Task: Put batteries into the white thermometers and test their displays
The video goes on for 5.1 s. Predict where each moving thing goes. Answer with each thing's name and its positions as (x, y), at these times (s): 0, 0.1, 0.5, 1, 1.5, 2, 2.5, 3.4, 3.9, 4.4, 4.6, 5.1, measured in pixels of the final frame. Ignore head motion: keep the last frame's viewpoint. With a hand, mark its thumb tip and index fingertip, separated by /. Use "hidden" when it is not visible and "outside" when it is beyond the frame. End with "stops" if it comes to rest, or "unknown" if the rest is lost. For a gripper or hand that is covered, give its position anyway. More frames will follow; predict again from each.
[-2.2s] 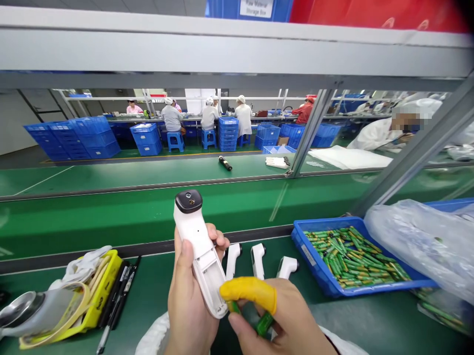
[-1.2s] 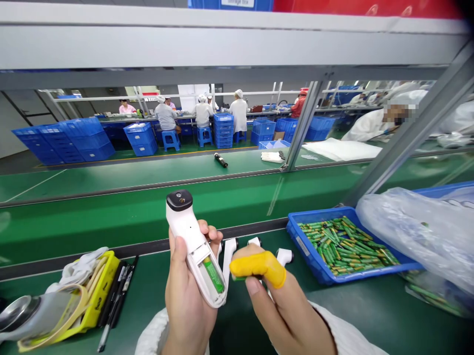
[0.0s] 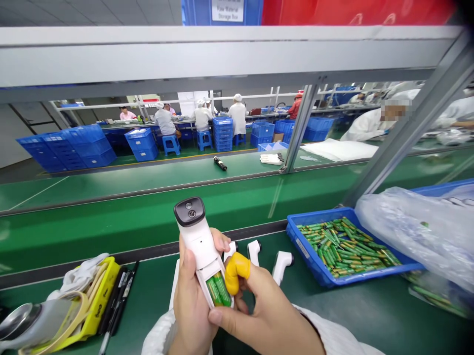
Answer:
white thermometer: (203, 256) (204, 255) (248, 241) (297, 261) (272, 247) (283, 250) (283, 255) (284, 266) stops
white thermometer: (175, 284) (175, 284) (175, 284) (178, 288) (168, 297) (157, 311) (190, 326) (198, 335) (195, 338) (209, 342) stops
white thermometer: (281, 267) (281, 267) (281, 267) (281, 267) (281, 267) (281, 267) (274, 261) (254, 317) (255, 318) (240, 329) (239, 332) (238, 335)
left hand: (189, 241)/(216, 249) (189, 242)/(216, 252) (216, 266)/(199, 226) (182, 300)/(189, 288) (170, 296)/(173, 278) (168, 298)/(163, 276) (196, 307)/(204, 295) (201, 311)/(191, 279) (198, 309)/(189, 278) (214, 339)/(192, 288) stops
right hand: (213, 316)/(223, 293) (214, 316)/(224, 297) (261, 265)/(252, 261) (303, 285)/(302, 295) (279, 260)/(276, 265) (279, 268)/(279, 268) (282, 263)/(274, 258) (250, 296)/(250, 321) (250, 299)/(247, 316) (233, 337)/(227, 322) (235, 338)/(226, 322) (239, 338)/(226, 330)

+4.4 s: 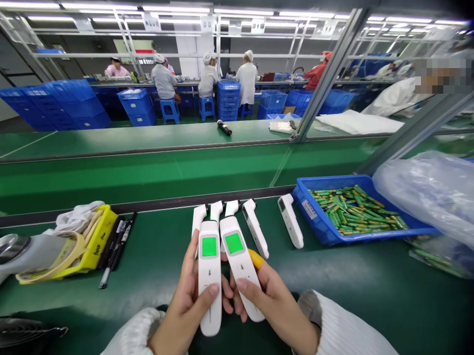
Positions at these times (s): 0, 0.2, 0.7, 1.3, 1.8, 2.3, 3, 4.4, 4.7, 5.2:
white thermometer: (210, 278) (211, 277) (210, 277) (210, 278) (213, 279) (213, 280) (199, 279) (198, 275) stops
white thermometer: (242, 269) (241, 271) (239, 274) (240, 275) (241, 273) (242, 273) (253, 267) (225, 278) stops
left hand: (215, 276)/(192, 234) (215, 277)/(195, 236) (213, 275)/(194, 237) (212, 274)/(193, 238) (207, 273)/(192, 244) (212, 276)/(195, 240) (203, 256)/(197, 233) (222, 279)/(208, 251) stops
right hand: (236, 275)/(229, 263) (237, 275)/(227, 264) (241, 276)/(227, 271) (239, 277)/(227, 264) (239, 275)/(227, 260) (235, 275)/(228, 265) (252, 248)/(248, 282) (218, 304)/(223, 313) (217, 303)/(228, 317) (218, 306)/(216, 306)

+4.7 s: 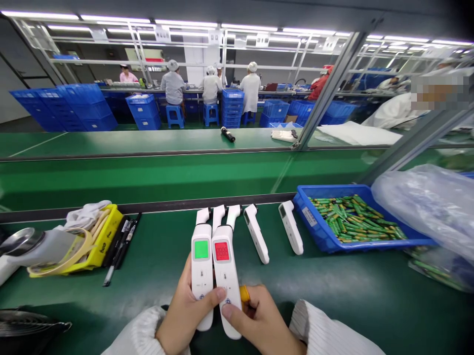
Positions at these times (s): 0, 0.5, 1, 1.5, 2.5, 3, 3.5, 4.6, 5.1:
white thermometer: (202, 275) (201, 276) (201, 278) (204, 280) (216, 280) (213, 276) (207, 272) (235, 175) (235, 175)
white thermometer: (201, 217) (201, 217) (201, 217) (201, 217) (201, 217) (201, 217) (201, 217) (182, 239) (189, 284)
white thermometer: (256, 234) (256, 234) (256, 234) (256, 234) (256, 234) (256, 234) (256, 234) (256, 234) (268, 241)
white thermometer: (227, 281) (225, 280) (225, 280) (228, 284) (239, 284) (237, 280) (236, 275) (226, 181) (226, 181)
left hand: (225, 282)/(212, 255) (224, 279)/(210, 255) (226, 283)/(213, 258) (230, 285)/(215, 259) (213, 278)/(210, 253) (211, 274)/(208, 249) (204, 268)/(206, 245) (196, 247)/(178, 226) (205, 257)/(213, 259)
right hand: (219, 302)/(229, 319) (220, 305)/(217, 308) (216, 313)/(214, 323) (210, 314)/(215, 321) (216, 312)/(211, 308) (218, 302)/(219, 306) (237, 279)/(222, 269) (249, 199)/(255, 195) (266, 233)/(262, 238)

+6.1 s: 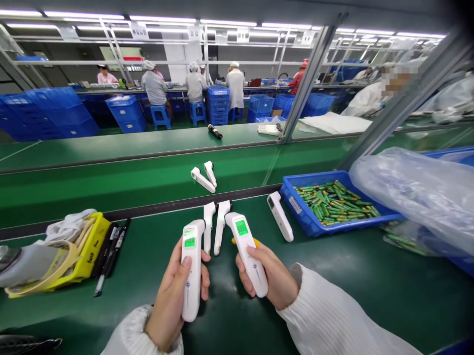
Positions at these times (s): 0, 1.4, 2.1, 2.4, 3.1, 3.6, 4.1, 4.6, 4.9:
white thermometer: (191, 270) (204, 270) (201, 268) (196, 267) (192, 270) (196, 274) (197, 275) (206, 276) (207, 274)
white thermometer: (248, 254) (234, 266) (233, 264) (220, 266) (216, 273) (220, 277) (222, 278) (230, 277) (232, 276)
left hand: (193, 251)/(190, 232) (207, 267)/(192, 236) (203, 263)/(189, 235) (212, 274)/(182, 235) (210, 270)/(181, 237) (214, 276)/(184, 238) (215, 277)/(186, 238) (207, 273)/(192, 238) (203, 273)/(194, 239)
right hand: (245, 245)/(243, 250) (231, 270)/(221, 259) (232, 270)/(223, 263) (222, 282)/(216, 285) (214, 299)/(216, 303) (209, 311)/(214, 321) (208, 310)/(217, 321) (211, 308)/(207, 309) (213, 306)/(205, 297)

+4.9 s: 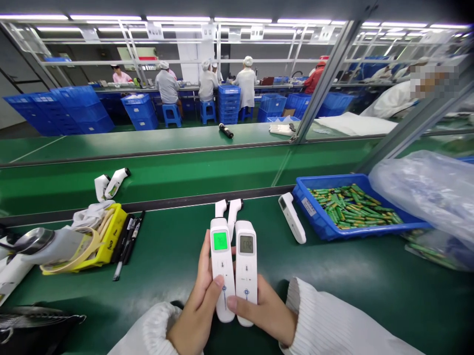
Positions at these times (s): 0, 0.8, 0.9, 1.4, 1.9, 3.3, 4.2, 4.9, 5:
white thermometer: (222, 268) (224, 269) (223, 269) (221, 267) (202, 228) (218, 171) stops
white thermometer: (220, 209) (220, 209) (220, 209) (220, 209) (220, 209) (210, 239) (212, 263) (207, 268) (206, 268)
white thermometer: (233, 214) (233, 214) (233, 214) (233, 214) (233, 214) (239, 237) (256, 260) stops
white thermometer: (247, 272) (246, 271) (246, 271) (243, 269) (225, 277) (201, 175) stops
left hand: (217, 268)/(207, 234) (216, 268)/(207, 236) (217, 269)/(207, 236) (216, 268)/(205, 235) (210, 272)/(205, 231) (209, 249)/(208, 246) (219, 255)/(224, 253) (212, 248)/(204, 231) (212, 248)/(204, 232)
right hand: (227, 300)/(217, 291) (225, 300)/(224, 304) (226, 299)/(224, 304) (227, 294)/(227, 298) (238, 294)/(218, 281) (239, 241)/(239, 237) (256, 249)/(249, 260) (252, 250)/(243, 248) (251, 252)/(244, 248)

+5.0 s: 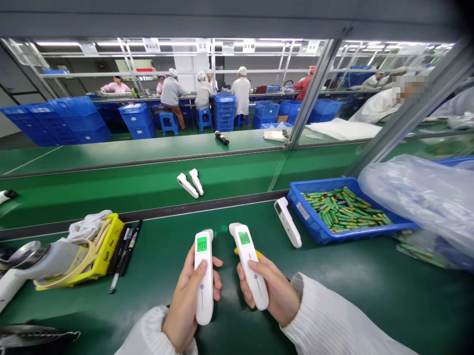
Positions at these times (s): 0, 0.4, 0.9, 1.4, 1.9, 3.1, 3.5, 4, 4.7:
white thermometer: (204, 276) (216, 275) (217, 276) (218, 276) (219, 278) (210, 278) (205, 274) stops
white thermometer: (250, 266) (244, 268) (244, 270) (244, 269) (245, 269) (252, 266) (240, 266) (227, 272) (225, 275)
left hand: (208, 255)/(201, 239) (220, 272)/(202, 238) (220, 273)/(203, 240) (219, 273)/(202, 241) (218, 274)/(204, 242) (214, 260)/(205, 240) (216, 261)/(213, 250) (226, 275)/(207, 253) (223, 275)/(206, 253)
right hand: (247, 258)/(241, 255) (241, 269)/(231, 264) (245, 269)/(230, 263) (245, 271)/(232, 264) (241, 272)/(232, 262) (249, 251)/(245, 273) (239, 273)/(230, 281) (228, 288)/(236, 306) (225, 295)/(229, 309)

